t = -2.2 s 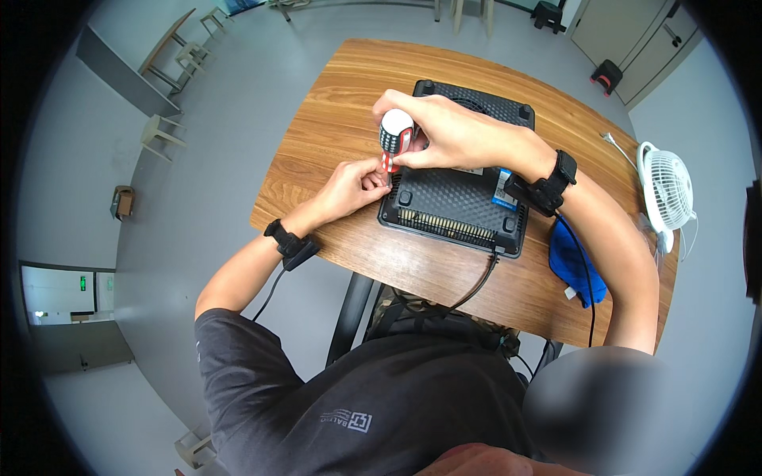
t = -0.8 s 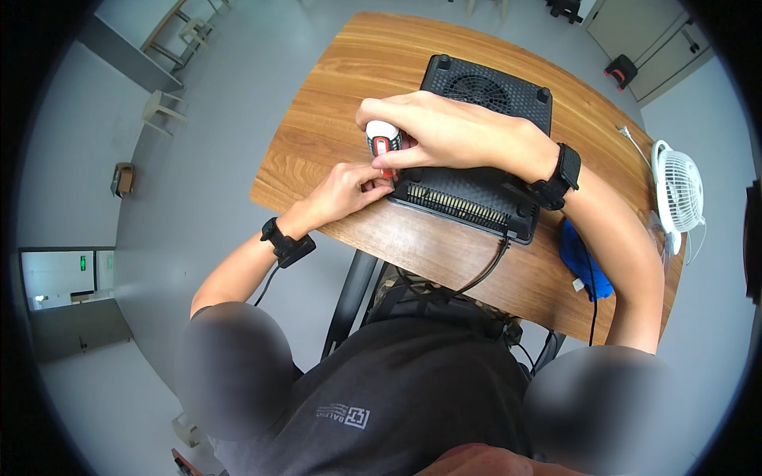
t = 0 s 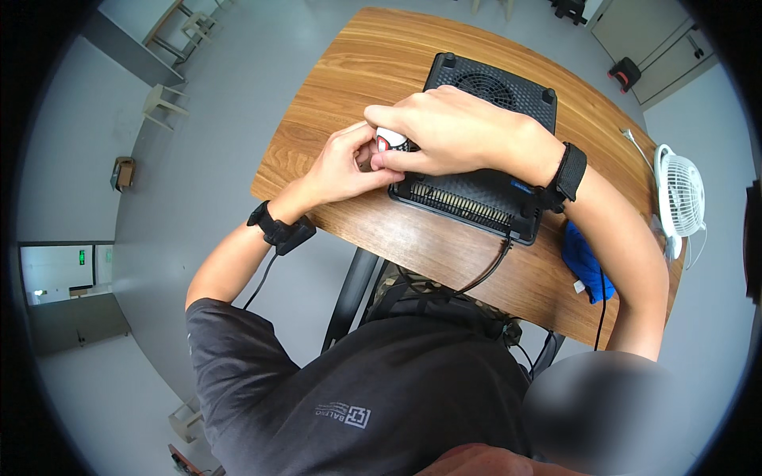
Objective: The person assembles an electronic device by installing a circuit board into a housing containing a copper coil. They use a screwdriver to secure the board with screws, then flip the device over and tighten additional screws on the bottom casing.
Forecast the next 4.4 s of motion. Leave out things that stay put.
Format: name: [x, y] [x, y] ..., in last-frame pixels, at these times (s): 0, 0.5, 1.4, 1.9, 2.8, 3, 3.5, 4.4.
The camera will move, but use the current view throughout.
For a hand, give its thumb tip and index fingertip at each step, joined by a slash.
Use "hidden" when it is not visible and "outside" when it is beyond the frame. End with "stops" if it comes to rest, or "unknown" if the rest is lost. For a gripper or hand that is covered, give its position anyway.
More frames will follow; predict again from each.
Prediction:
red, white and black screwdriver: [388, 144] [383, 140] [378, 146] [378, 150] [374, 152] [373, 153] [375, 156] [376, 149]
left hand: [394, 172]/[386, 152] [399, 168]/[390, 146] [381, 168]/[377, 153] [383, 169]/[375, 152] [391, 173]/[380, 150] [387, 178]/[372, 158] [394, 175]/[383, 151] [394, 177]/[388, 150]
right hand: [385, 161]/[394, 134] [378, 152]/[408, 136] [367, 150]/[381, 131] [374, 150]/[376, 130] [366, 150]/[387, 144] [383, 153]/[392, 147] [376, 153]/[377, 140] [383, 160]/[395, 141]

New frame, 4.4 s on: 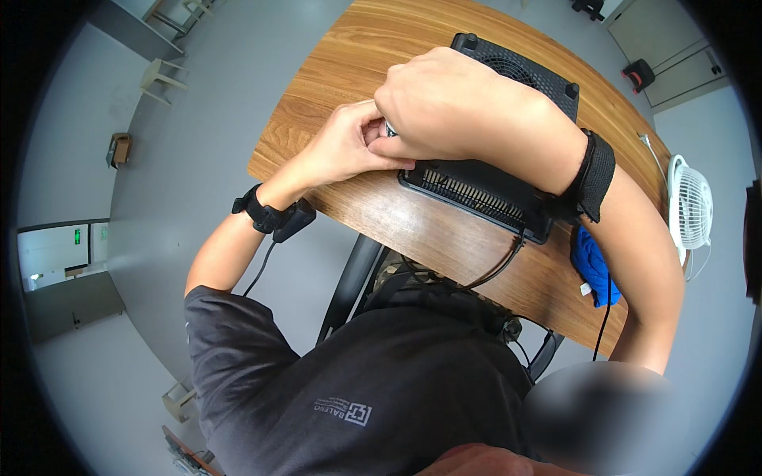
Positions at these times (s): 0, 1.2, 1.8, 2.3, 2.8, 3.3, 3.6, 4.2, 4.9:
left hand: [406, 162]/[402, 132] [406, 156]/[400, 127] [401, 160]/[393, 136] [408, 165]/[398, 137] [405, 166]/[401, 138] [408, 170]/[407, 140] [406, 159]/[400, 137] [406, 163]/[400, 135] [360, 148]/[368, 136]
right hand: [397, 143]/[412, 123] [391, 139]/[402, 123] [393, 138]/[400, 127] [394, 143]/[414, 125] [403, 146]/[390, 135] [395, 139]/[413, 127] [396, 141]/[410, 128] [402, 144]/[413, 134] [395, 159]/[410, 140]

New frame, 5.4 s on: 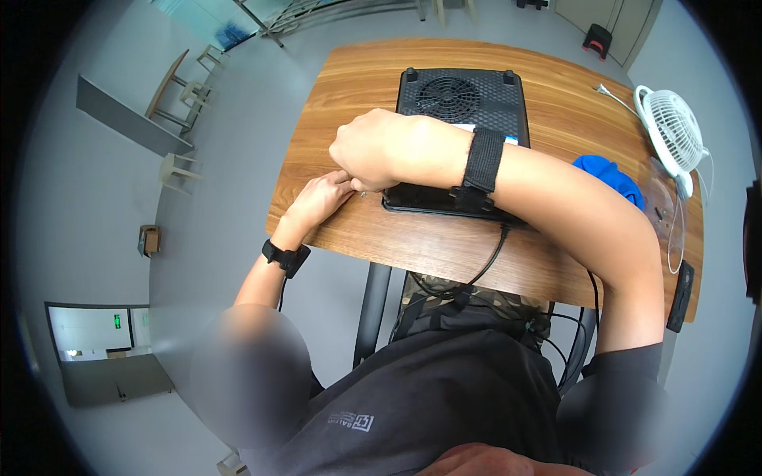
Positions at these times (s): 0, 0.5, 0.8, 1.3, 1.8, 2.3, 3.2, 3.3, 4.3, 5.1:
red, white and black screwdriver: hidden [376, 190] [376, 188] [346, 175] [365, 143] [416, 135] [535, 154] [539, 156] [548, 169] [539, 163]
left hand: [355, 192]/[358, 188] [357, 188]/[350, 184] [366, 188]/[367, 182] [364, 192]/[360, 188] [376, 186]/[373, 181] [406, 181]/[404, 177] [523, 208]/[521, 199] [526, 208]/[525, 200] [523, 207]/[526, 201] [541, 194]/[522, 165]
right hand: [363, 184]/[370, 166] [375, 181]/[367, 167] [378, 180]/[370, 167] [338, 157]/[340, 147] [364, 149]/[371, 123] [413, 137]/[423, 113] [531, 164]/[536, 129] [536, 167]/[541, 131] [545, 176]/[551, 142] [533, 173]/[546, 149]

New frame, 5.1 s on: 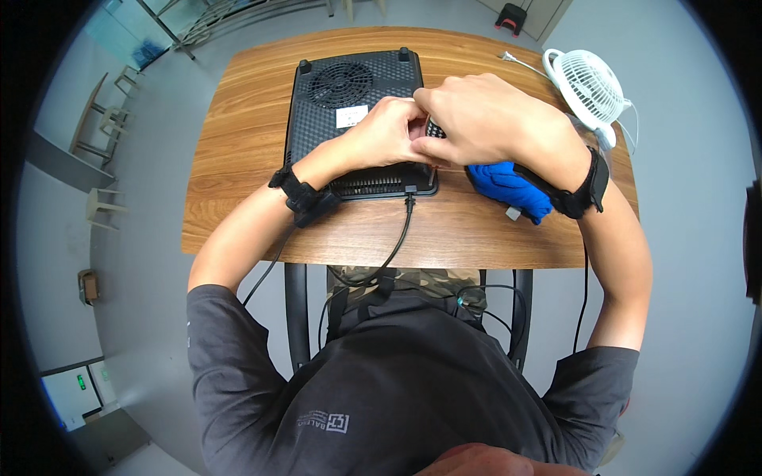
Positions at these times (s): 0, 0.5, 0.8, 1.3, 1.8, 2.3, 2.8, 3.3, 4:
left hand: [442, 162]/[419, 137] [446, 172]/[440, 138] [440, 163]/[428, 143] [441, 169]/[432, 146] [444, 171]/[430, 145] [443, 168]/[423, 145] [446, 171]/[421, 151] [439, 168]/[413, 148] [444, 170]/[438, 149]
right hand: [427, 141]/[440, 115] [439, 145]/[463, 135] [442, 145]/[453, 121] [439, 139]/[452, 130] [445, 141]/[453, 127] [436, 146]/[444, 122] [439, 147]/[447, 124] [441, 140]/[440, 119] [440, 146]/[446, 133]

